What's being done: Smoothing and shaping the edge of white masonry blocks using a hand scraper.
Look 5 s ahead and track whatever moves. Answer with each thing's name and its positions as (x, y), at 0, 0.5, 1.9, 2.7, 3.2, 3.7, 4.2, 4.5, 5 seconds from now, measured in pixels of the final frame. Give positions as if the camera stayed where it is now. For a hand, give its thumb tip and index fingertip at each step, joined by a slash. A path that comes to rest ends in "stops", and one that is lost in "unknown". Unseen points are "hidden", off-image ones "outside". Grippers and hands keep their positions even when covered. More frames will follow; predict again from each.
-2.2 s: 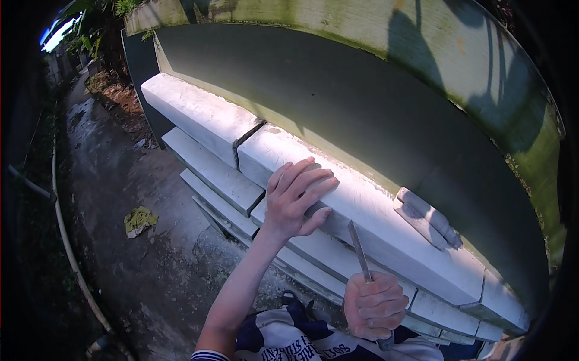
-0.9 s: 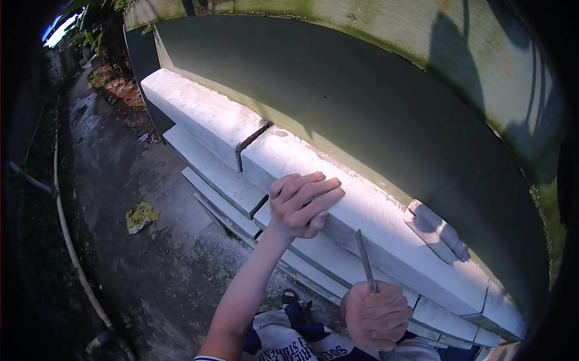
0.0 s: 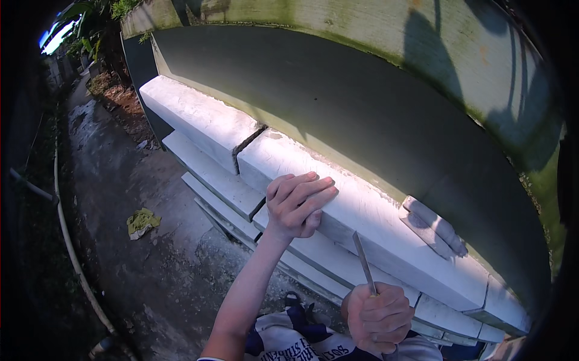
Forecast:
hand scraper with gray and yellow handle: (375, 293) (374, 289) (338, 342) (261, 319) (271, 278) (282, 261) (292, 278) (295, 269) (322, 303)
left hand: (319, 207)/(333, 189) (325, 209)/(337, 190) (287, 213)/(270, 180) (250, 288)/(252, 268) (249, 276)/(249, 254) (252, 275)/(259, 262) (254, 267)/(263, 256) (229, 205)/(234, 195) (254, 169)/(269, 149)
right hand: (380, 344)/(370, 332) (387, 343)/(370, 330) (323, 333)/(327, 339) (232, 316)/(244, 321) (249, 295)/(250, 299) (249, 286)/(274, 286) (256, 305)/(281, 303) (260, 303)/(277, 301) (303, 349)/(312, 338)

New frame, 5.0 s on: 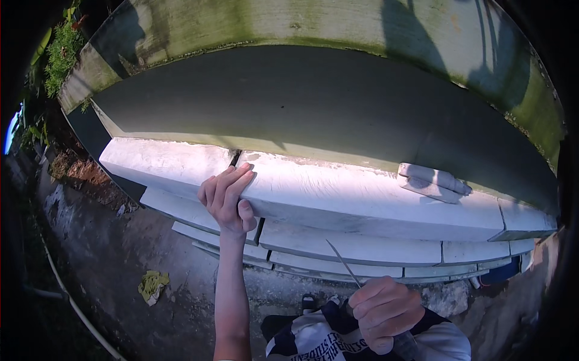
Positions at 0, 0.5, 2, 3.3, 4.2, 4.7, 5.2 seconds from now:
hand scraper with gray and yellow handle: (366, 293) (346, 273) (365, 275) (368, 286) (379, 281) (378, 266) (385, 280)
right hand: (372, 341)/(371, 327) (339, 301)/(350, 305) (350, 296)/(372, 295) (349, 345)/(370, 314) (361, 299)/(377, 300) (356, 265)/(364, 280) (365, 319)/(385, 307)

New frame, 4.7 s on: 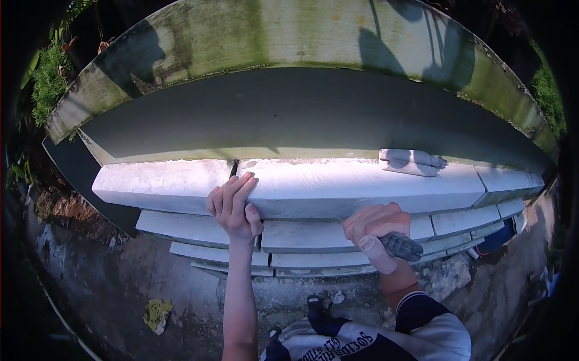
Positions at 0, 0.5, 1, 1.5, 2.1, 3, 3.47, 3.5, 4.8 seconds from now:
hand scraper with gray and yellow handle: (378, 235) (387, 247) (382, 245) (379, 249) (381, 255) (377, 246) (373, 258) (380, 257) (363, 232)
right hand: (361, 235)/(369, 251) (379, 282)/(392, 273) (382, 273)/(392, 268) (373, 270)/(385, 269) (367, 264)/(376, 267) (370, 279)/(382, 275) (361, 272)/(374, 269) (365, 275)/(377, 270) (344, 225)/(350, 242)

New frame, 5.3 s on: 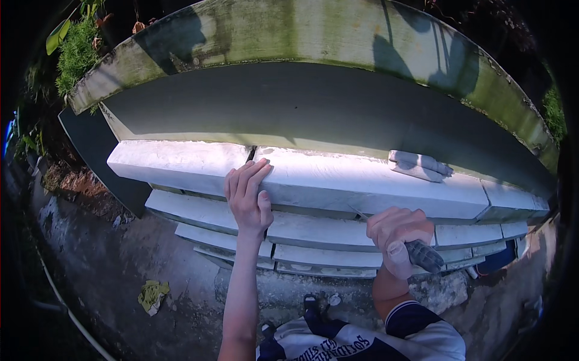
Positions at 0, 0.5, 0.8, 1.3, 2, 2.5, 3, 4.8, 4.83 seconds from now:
hand scraper with gray and yellow handle: (398, 239) (340, 240) (332, 276) (361, 290) (320, 289) (297, 214) (312, 273) (355, 238) (353, 238)
left hand: (266, 189)/(267, 167) (263, 192)/(262, 170) (278, 193)/(274, 170) (276, 205)/(256, 177) (231, 162)/(242, 153) (235, 162)/(245, 153) (234, 160)/(243, 153) (230, 163)/(240, 154) (232, 165)/(241, 155)
right hand: (388, 256)/(390, 257) (312, 235)/(323, 243) (312, 274)/(319, 282) (344, 284)/(349, 288) (292, 286)/(309, 296) (262, 205)/(276, 222) (286, 285)/(303, 275) (358, 248)/(368, 235) (357, 250)/(366, 236)

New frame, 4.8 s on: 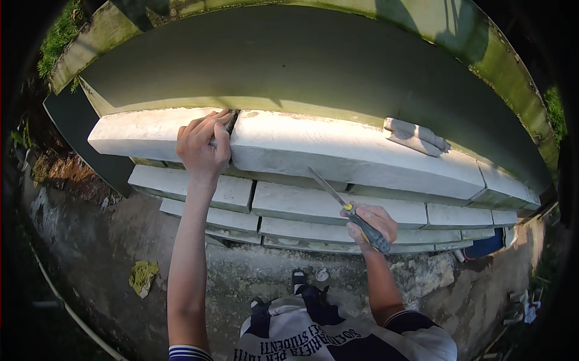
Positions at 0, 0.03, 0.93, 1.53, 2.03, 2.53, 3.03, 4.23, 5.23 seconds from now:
hand scraper with gray and yellow handle: (349, 211) (347, 211) (374, 201) (357, 202) (389, 217) (377, 214) (362, 213) (353, 215) (355, 203)
left hand: (215, 127)/(226, 117) (217, 128)/(227, 118) (245, 135)/(254, 123) (246, 136)/(254, 122) (248, 133)/(257, 122) (251, 131)/(261, 121) (249, 134)/(257, 123) stops
right hand: (353, 222)/(364, 208) (352, 224)/(362, 209) (390, 225)/(380, 220) (363, 215)/(364, 217) (395, 220)/(389, 222) (372, 209)/(372, 216) (365, 228)/(367, 227) (344, 224)/(350, 227) (337, 204)/(347, 212)

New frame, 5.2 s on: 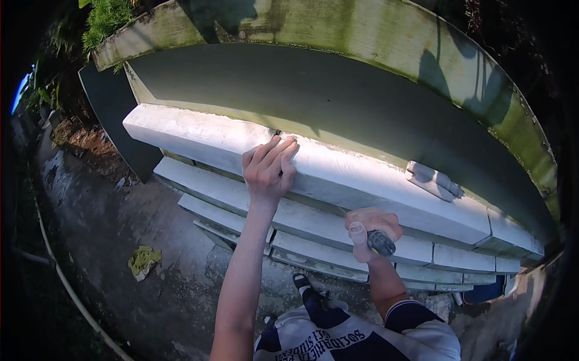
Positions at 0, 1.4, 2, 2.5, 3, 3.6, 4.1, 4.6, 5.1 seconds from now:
hand scraper with gray and yellow handle: (373, 235) (388, 255) (383, 248) (387, 253) (356, 243) (359, 275) (368, 272) (364, 270) (345, 274)
left hand: (285, 155)/(294, 146) (287, 155)/(295, 146) (285, 155)/(295, 147) (284, 156)/(296, 146) (282, 156)/(292, 147) (352, 227)/(362, 209) (309, 214)/(286, 188) (293, 212)/(278, 187) (268, 203)/(254, 178)
right hand: (358, 233)/(363, 241) (380, 252)/(380, 256) (371, 246)/(373, 250) (371, 252)/(377, 259) (334, 231)/(342, 241) (342, 268)/(350, 276) (352, 264)/(360, 269) (348, 265)/(355, 268) (320, 296)/(343, 294)

